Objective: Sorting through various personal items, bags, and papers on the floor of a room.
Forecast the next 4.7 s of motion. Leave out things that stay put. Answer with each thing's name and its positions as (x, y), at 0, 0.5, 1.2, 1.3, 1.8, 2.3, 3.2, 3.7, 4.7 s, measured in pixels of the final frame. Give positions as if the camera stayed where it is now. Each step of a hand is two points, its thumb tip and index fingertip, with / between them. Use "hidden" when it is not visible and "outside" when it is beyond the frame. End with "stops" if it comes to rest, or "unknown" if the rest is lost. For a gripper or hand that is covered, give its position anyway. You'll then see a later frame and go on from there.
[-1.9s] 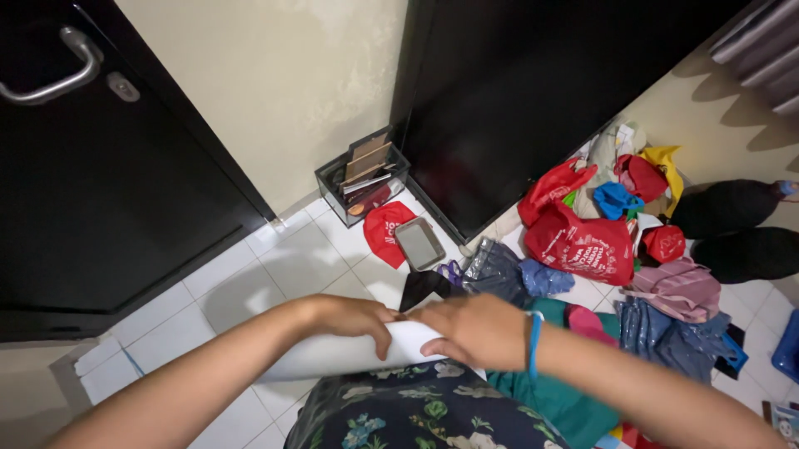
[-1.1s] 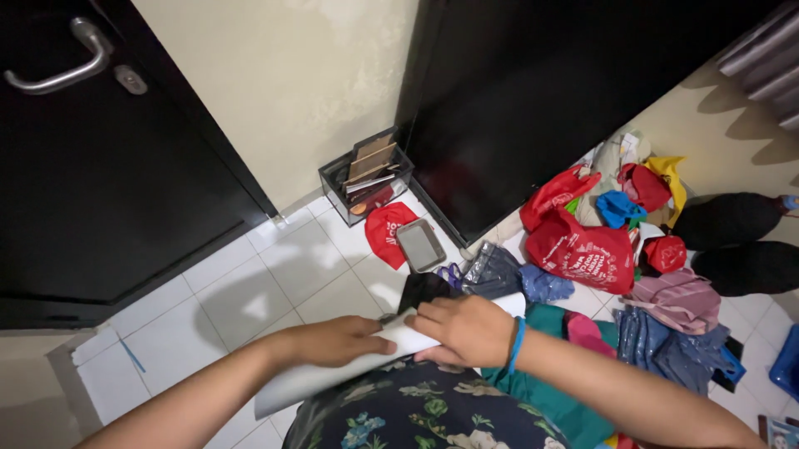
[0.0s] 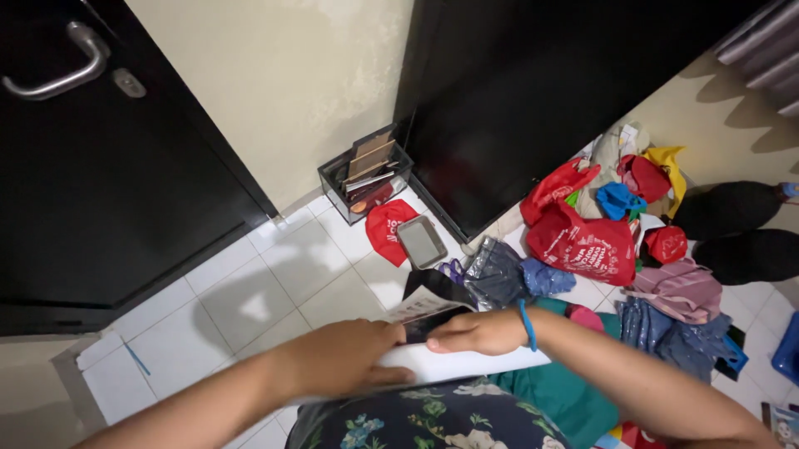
rolled white paper poster: (418, 363) (397, 353) (394, 329) (395, 327) (394, 325) (386, 332) (390, 339) (391, 341) (402, 306)
left hand: (409, 389)/(391, 357) (395, 360)/(389, 350) (403, 350)/(391, 326) (401, 349)/(389, 321) (404, 350)/(390, 321) (401, 361)/(383, 334) (394, 362)/(383, 346) (398, 363)/(406, 337) (440, 290)/(432, 292)
right hand: (434, 349)/(445, 359) (425, 372)/(420, 335) (418, 339)/(420, 325) (417, 334)/(421, 334) (412, 334)/(416, 328) (417, 346)/(417, 333) (422, 356)/(403, 322) (430, 351)/(398, 320) (461, 312)/(449, 284)

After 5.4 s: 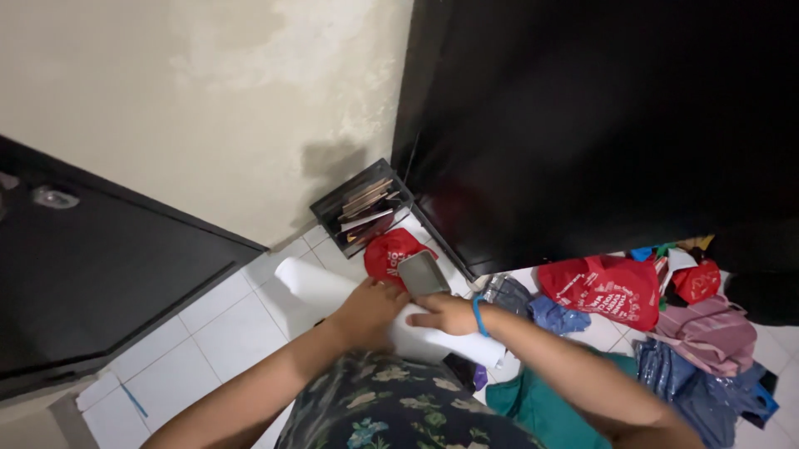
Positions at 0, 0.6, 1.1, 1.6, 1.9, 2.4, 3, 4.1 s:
rolled white paper poster: (395, 318) (428, 332) (458, 351) (402, 329) (392, 325) (385, 343) (373, 334) (383, 342)
left hand: (392, 344)/(406, 301) (434, 348)/(446, 324) (469, 378)/(478, 340) (432, 407)/(412, 370) (438, 396)/(401, 363) (416, 392)/(388, 373) (400, 393)/(383, 391) (440, 403)/(400, 380)
right hand: (411, 325)/(408, 313) (454, 356)/(443, 317) (473, 364)/(465, 355) (407, 337)/(403, 329) (388, 326)/(384, 324) (375, 357)/(383, 336) (365, 363)/(379, 327) (373, 341)/(370, 340)

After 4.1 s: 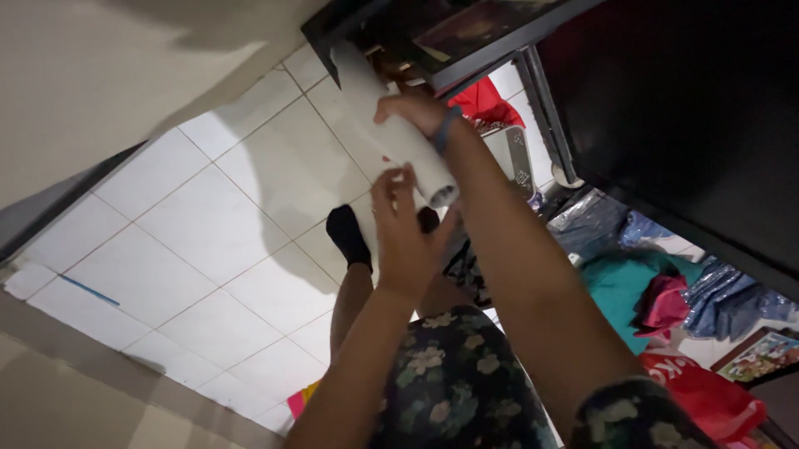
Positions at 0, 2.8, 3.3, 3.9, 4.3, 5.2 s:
rolled white paper poster: (393, 131) (352, 72) stops
grey plastic basket: (506, 160) (506, 160) (506, 160) (506, 160) (512, 128) (434, 37)
left hand: (455, 206)/(410, 164) (380, 92)/(361, 87) (396, 92)/(387, 92) (427, 92)/(425, 81) (422, 118)/(422, 98) (422, 96)/(393, 65)
right hand: (382, 116)/(378, 117) (436, 181)/(437, 168) (441, 178)/(442, 168) (449, 181)/(471, 177) (459, 195)/(458, 187) (458, 96)/(455, 85)

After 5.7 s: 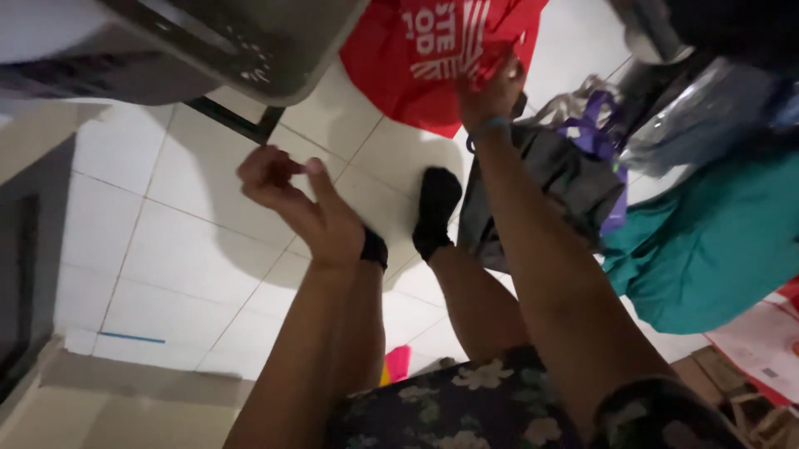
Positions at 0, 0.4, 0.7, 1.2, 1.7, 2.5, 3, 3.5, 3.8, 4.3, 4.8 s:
red tote bag with white lettering and stripes: (437, 50) (416, 72) (513, 131) hidden hidden hidden hidden hidden hidden hidden hidden
left hand: (311, 158)/(277, 150) (365, 158)/(334, 138) (392, 197)/(374, 163) (449, 358)/(445, 323) (87, 119)/(14, 98) (455, 382)/(481, 198) outside unknown
right hand: (459, 73)/(506, 40) (447, 102)/(460, 88) (438, 193)/(447, 188) outside unknown

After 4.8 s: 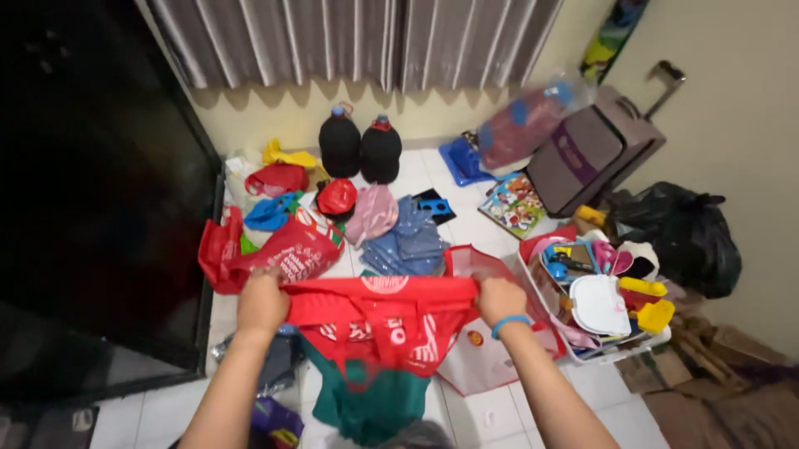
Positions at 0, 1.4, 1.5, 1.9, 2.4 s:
red tote bag with white lettering and stripes: (380, 322) (350, 338) (349, 333) (351, 337) (389, 300)
left hand: (277, 288)/(281, 276) (250, 285)/(272, 280) (252, 279)/(278, 275) (222, 278)/(261, 273) (313, 314)/(321, 294)
right hand: (480, 295)/(473, 279) (469, 279)/(444, 262) (468, 317)/(430, 266) (437, 282)/(427, 271) (485, 262)/(476, 250)

